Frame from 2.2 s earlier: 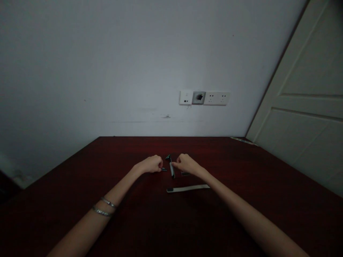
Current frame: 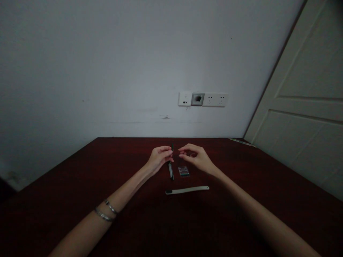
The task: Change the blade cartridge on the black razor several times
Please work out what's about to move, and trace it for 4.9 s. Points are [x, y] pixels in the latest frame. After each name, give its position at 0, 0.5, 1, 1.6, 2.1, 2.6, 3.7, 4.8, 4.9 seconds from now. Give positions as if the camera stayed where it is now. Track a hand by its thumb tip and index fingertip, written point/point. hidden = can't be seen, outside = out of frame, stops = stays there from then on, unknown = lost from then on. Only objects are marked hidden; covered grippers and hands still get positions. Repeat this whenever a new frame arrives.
green and black blade cartridge: [173, 149] [174, 151] [178, 154] [179, 159] [178, 162] [175, 159] [183, 172] [185, 174] hidden
left hand: [173, 153]/[172, 151] [174, 154]/[174, 154] [178, 158]/[179, 160] [175, 157]/[174, 158] [176, 159]/[175, 161] [172, 158]/[172, 160] [183, 178]/[182, 163] [181, 170]/[182, 159] [172, 152]/[173, 150]
right hand: [181, 156]/[179, 152] [179, 160]/[175, 147] [180, 161]/[175, 150] [183, 164]/[174, 154] [183, 166]/[172, 155] [181, 157]/[180, 158] [186, 165]/[186, 167] [186, 166]/[184, 166] [181, 162]/[179, 163]

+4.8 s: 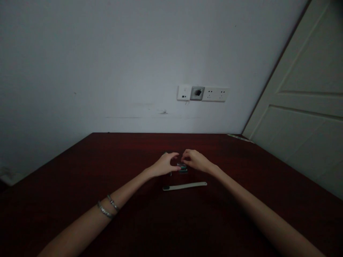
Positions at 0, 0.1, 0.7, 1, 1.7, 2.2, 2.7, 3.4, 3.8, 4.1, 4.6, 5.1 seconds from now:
black razor with silver handle: [168, 170] [168, 170] [161, 158] [169, 152] [233, 160] [233, 163] stops
clear plastic cartridge case: [183, 167] [183, 167] [183, 167] [183, 167] [183, 167] [182, 167] [183, 167] [196, 167] [206, 162] [228, 156] [241, 166] [240, 166]
left hand: [179, 166]/[179, 155] [170, 148]/[170, 145] [161, 137]/[162, 140] [167, 138]/[168, 141] [176, 170]/[178, 158] [176, 171]/[179, 157] [179, 173]/[181, 157] [192, 175]/[194, 153] [195, 170]/[196, 155] [184, 167]/[184, 167] [186, 184]/[184, 182] [187, 185]/[187, 185]
right hand: [183, 161]/[182, 162] [179, 157]/[177, 158] [166, 164]/[166, 162] [173, 158]/[174, 157] [231, 165]/[230, 165] [228, 165]/[227, 164] unknown

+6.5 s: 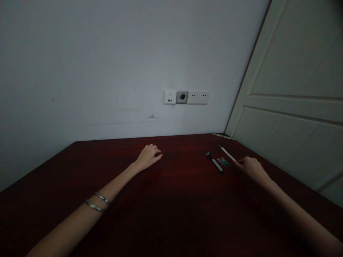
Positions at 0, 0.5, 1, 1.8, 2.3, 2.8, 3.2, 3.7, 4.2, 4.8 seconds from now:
black razor with silver handle: [214, 161] [214, 161] [214, 161] [214, 161] [214, 161] [214, 161] [214, 161] [214, 161] [214, 160] [195, 149]
left hand: [162, 155]/[161, 154] [159, 155]/[158, 156] [153, 161]/[154, 160] [151, 163]/[154, 160] [151, 164]/[154, 160] [151, 163]/[154, 159] [151, 163]/[153, 159] [153, 161]/[156, 159] [162, 163]/[165, 162] [169, 157]/[171, 157]
right hand: [235, 163]/[237, 167] [238, 166]/[241, 172] [202, 156]/[202, 156] [169, 165]/[168, 160] [169, 166]/[168, 160] [169, 166]/[167, 160] [181, 159]/[177, 154] [217, 159]/[215, 158] [216, 165]/[218, 167] [198, 154]/[198, 154]

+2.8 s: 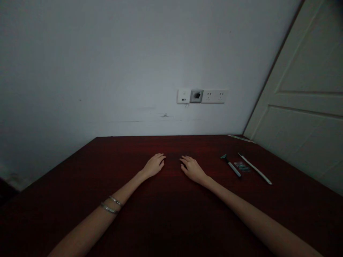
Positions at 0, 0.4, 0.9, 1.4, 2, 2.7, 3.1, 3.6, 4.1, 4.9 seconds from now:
black razor with silver handle: [232, 166] [232, 166] [232, 166] [230, 164] [211, 151] [179, 152] [159, 167] stops
white toothbrush with dark bristles: [255, 168] [255, 168] [255, 168] [255, 168] [255, 168] [255, 168] [255, 168] [255, 169] [255, 168] [247, 163]
left hand: [164, 161]/[166, 157] [163, 161]/[166, 158] [166, 159]/[168, 158] [175, 162]/[178, 161] [182, 156]/[184, 157] [178, 149]/[177, 154] [161, 164]/[157, 167] [161, 166]/[157, 168] [163, 163]/[157, 166] [162, 166]/[157, 167]
right hand: [182, 165]/[180, 159] [195, 159]/[189, 154] [234, 162]/[232, 161] [233, 168]/[235, 171] [213, 156]/[212, 155] [180, 157]/[182, 156] [217, 152]/[216, 154] [255, 168]/[257, 170] [254, 170]/[256, 174] [245, 163]/[245, 166]

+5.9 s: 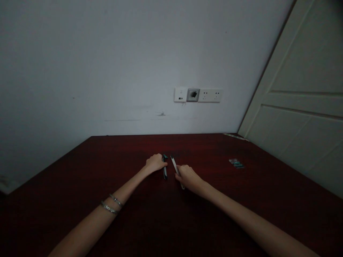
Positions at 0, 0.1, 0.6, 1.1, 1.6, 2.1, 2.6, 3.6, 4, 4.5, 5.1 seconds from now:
clear plastic cartridge case: [237, 163] [237, 163] [237, 163] [237, 163] [239, 164] [219, 156] [184, 161] stops
left hand: [167, 164]/[162, 164] [167, 164]/[162, 165] [183, 158]/[180, 161] [237, 171]/[229, 158] [240, 169]/[233, 158] [217, 161]/[214, 154] [182, 165]/[179, 161] [158, 145]/[159, 147] [155, 148]/[156, 149] [152, 153]/[150, 150] [152, 153]/[150, 150]
right hand: [176, 174]/[177, 174] [175, 174]/[177, 174] [220, 148]/[219, 145] [254, 158]/[251, 156] [252, 159]/[249, 157] [251, 159]/[249, 157] [247, 161]/[245, 159] [178, 179]/[178, 177] [175, 173]/[176, 174] [194, 153]/[195, 147] [196, 155]/[195, 151]

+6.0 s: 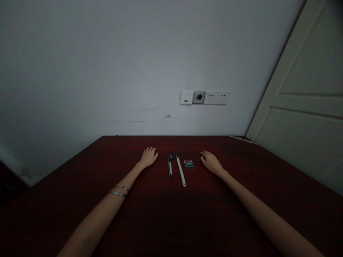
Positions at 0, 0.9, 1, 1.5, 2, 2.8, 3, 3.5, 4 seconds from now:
black razor with silver handle: [170, 166] [170, 166] [170, 166] [171, 166] [170, 159] [178, 155] [182, 155] [179, 156] [179, 158]
left hand: [158, 153]/[156, 150] [163, 153]/[160, 154] [169, 158]/[164, 160] [172, 165]/[168, 165] [171, 159]/[168, 161] [180, 153]/[177, 158] [177, 148]/[174, 154] [170, 140]/[178, 145] [170, 141]/[180, 145]
right hand: [201, 156]/[201, 153] [201, 156]/[201, 153] [202, 156]/[201, 153] [201, 157]/[201, 153] [200, 154]/[199, 150] [178, 153]/[178, 154] [179, 151]/[180, 153] [177, 151]/[178, 154] [177, 151]/[177, 158]

